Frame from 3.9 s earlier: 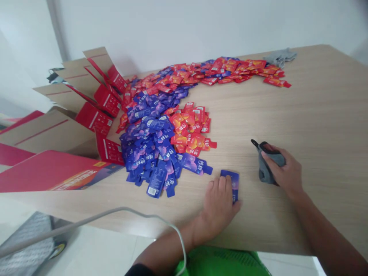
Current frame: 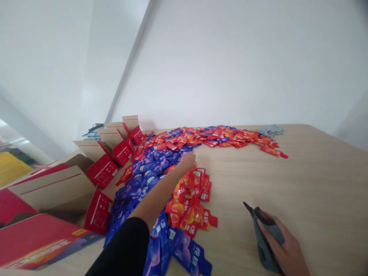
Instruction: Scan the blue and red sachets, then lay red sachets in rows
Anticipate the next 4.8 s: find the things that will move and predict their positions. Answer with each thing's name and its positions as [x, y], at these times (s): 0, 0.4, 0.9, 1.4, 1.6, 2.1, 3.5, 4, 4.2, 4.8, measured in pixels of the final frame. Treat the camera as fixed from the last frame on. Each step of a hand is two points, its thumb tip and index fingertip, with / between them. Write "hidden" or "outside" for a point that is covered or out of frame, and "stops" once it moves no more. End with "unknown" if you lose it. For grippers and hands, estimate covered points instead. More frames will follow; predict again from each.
grey cloth pouch with black rim: [267, 238] [266, 233] [265, 237] [266, 242] [267, 238] [270, 235] [243, 265] outside [247, 272] [242, 256]
blue sachet: hidden hidden [190, 149] [198, 144] [212, 160] outside outside outside outside outside
left hand: [196, 164]/[195, 160] [187, 155]/[187, 151] [189, 155]/[188, 152] [197, 146]/[195, 148] [210, 153]/[206, 158] outside outside outside stops
right hand: [261, 224]/[259, 213] [261, 229]/[257, 218] [261, 232]/[258, 219] [260, 228]/[256, 216] [262, 225]/[258, 214] [265, 221]/[264, 210] outside/[233, 258] outside/[226, 258] outside/[233, 251] [246, 270]/[234, 244]

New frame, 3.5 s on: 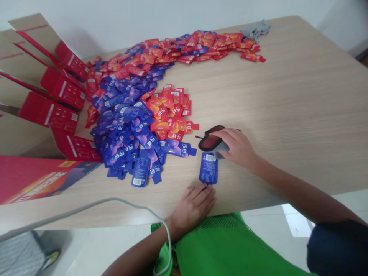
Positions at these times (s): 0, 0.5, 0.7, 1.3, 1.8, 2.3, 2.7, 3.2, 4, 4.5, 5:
grey cloth pouch with black rim: [214, 141] [210, 151] [217, 142] [214, 137] [211, 156] [209, 180] [213, 140] [212, 147] [240, 144] [241, 144] [244, 150]
blue sachet: [209, 169] [208, 171] [210, 170] [210, 170] [209, 172] [210, 163] [208, 170] [207, 169] [207, 174] [219, 178] [219, 178]
left hand: [213, 202]/[216, 193] [213, 201]/[216, 193] [213, 201]/[216, 193] [212, 201]/[215, 193] [212, 202]/[215, 194] [211, 202]/[214, 197] [212, 202]/[215, 193] [213, 203]/[215, 194] [214, 171]/[214, 153] [215, 196]/[223, 196] [215, 207]/[222, 198]
right hand: [216, 150]/[208, 140] [211, 153]/[203, 143] [216, 147]/[208, 135] [216, 143]/[209, 132] [212, 157]/[203, 148] [209, 181]/[200, 175] [215, 145]/[206, 134] [213, 150]/[206, 141] [235, 139]/[235, 129] [236, 140]/[235, 129] [241, 149]/[236, 137]

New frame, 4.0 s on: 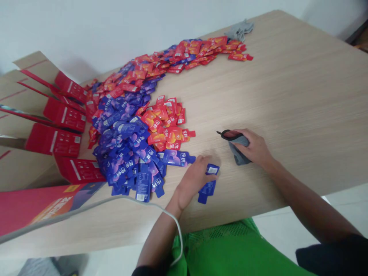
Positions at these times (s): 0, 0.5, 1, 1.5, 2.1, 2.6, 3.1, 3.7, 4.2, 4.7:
grey cloth pouch with black rim: [238, 146] [239, 147] [241, 154] [218, 161] [219, 175] [221, 198] [222, 165] [214, 157] [219, 180] [238, 147]
blue sachet: [209, 182] [223, 185] [220, 186] [219, 187] [219, 192] [214, 178] [213, 185] [212, 186] stops
left hand: [216, 177]/[214, 158] [218, 205]/[227, 203] [221, 215]/[227, 205] [220, 216]/[226, 207] [220, 215]/[225, 207] [219, 214]/[224, 211] [220, 214]/[224, 207] [219, 215]/[223, 206] [219, 214]/[224, 207] [229, 195]/[218, 175]
right hand: [233, 142]/[231, 132] [234, 143]/[231, 132] [239, 153]/[232, 141] [218, 163]/[209, 155] [219, 177]/[209, 170] [226, 196]/[214, 189] [222, 166]/[210, 155] [215, 160]/[206, 152] [220, 180]/[210, 172] [235, 143]/[233, 134]

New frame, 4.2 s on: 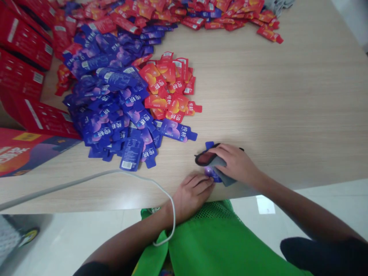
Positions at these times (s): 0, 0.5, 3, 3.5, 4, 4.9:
grey cloth pouch with black rim: [216, 162] [245, 132] hidden hidden hidden hidden
blue sachet: [212, 167] [216, 164] [85, 91] [85, 96] stops
left hand: [210, 193]/[216, 187] [225, 176]/[218, 156] [87, 95]/[61, 92] [101, 109]/[91, 100] [116, 113]/[119, 110] [151, 47]/[148, 42]
right hand: [216, 161]/[208, 153] [243, 127]/[244, 117] unknown

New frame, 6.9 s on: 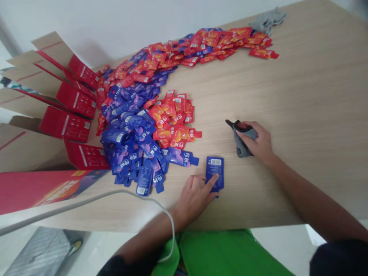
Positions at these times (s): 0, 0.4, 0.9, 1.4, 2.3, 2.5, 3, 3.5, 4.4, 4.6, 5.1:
grey cloth pouch with black rim: [244, 139] [228, 163] [214, 143] [214, 168] [215, 143] [216, 167] [216, 146] [215, 175] [248, 155] stops
blue sachet: [214, 174] [216, 174] [215, 175] [215, 180] [215, 175] [215, 181] [214, 174] [214, 174] [212, 179] [209, 179] [221, 190]
left hand: [216, 196]/[216, 177] [218, 214]/[221, 203] [217, 213]/[221, 203] [217, 211]/[221, 204] [217, 211]/[222, 202] [217, 210]/[221, 204] [218, 211]/[221, 202] [217, 210]/[221, 203] [216, 177]/[215, 155] [215, 177]/[218, 161] [212, 199]/[221, 204]
right hand: [239, 133]/[240, 125] [227, 167]/[219, 154] [215, 148]/[208, 140] [213, 170]/[204, 164] [217, 147]/[209, 139] [219, 170]/[208, 160] [219, 150]/[210, 140] [216, 177]/[207, 170] [243, 150]/[243, 139] stops

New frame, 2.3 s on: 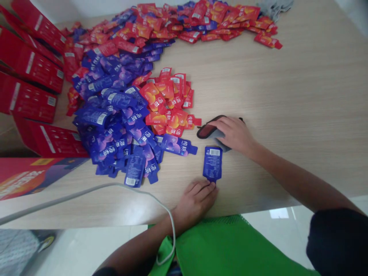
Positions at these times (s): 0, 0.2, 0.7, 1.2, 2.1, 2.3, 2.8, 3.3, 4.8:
grey cloth pouch with black rim: [216, 131] [219, 156] [217, 134] [213, 165] [249, 145] [250, 144] [251, 145] [260, 157] [235, 165]
blue sachet: [213, 164] [212, 170] [212, 163] [211, 164] [209, 168] [207, 168] [222, 179] [220, 176] [216, 178]
left hand: [214, 199]/[219, 191] [214, 199]/[218, 193] [215, 200]/[218, 191] [214, 199]/[218, 192] [213, 166]/[214, 145] [213, 166]/[216, 150] [213, 189]/[221, 193] [206, 207]/[216, 200] [210, 205]/[215, 199]
right hand: [218, 136]/[210, 126] [221, 160]/[210, 149] [219, 139]/[211, 128] [214, 166]/[205, 159] [244, 140]/[245, 129] [246, 138]/[247, 128] [245, 138]/[247, 128] [253, 155]/[256, 141] [230, 167]/[225, 152]

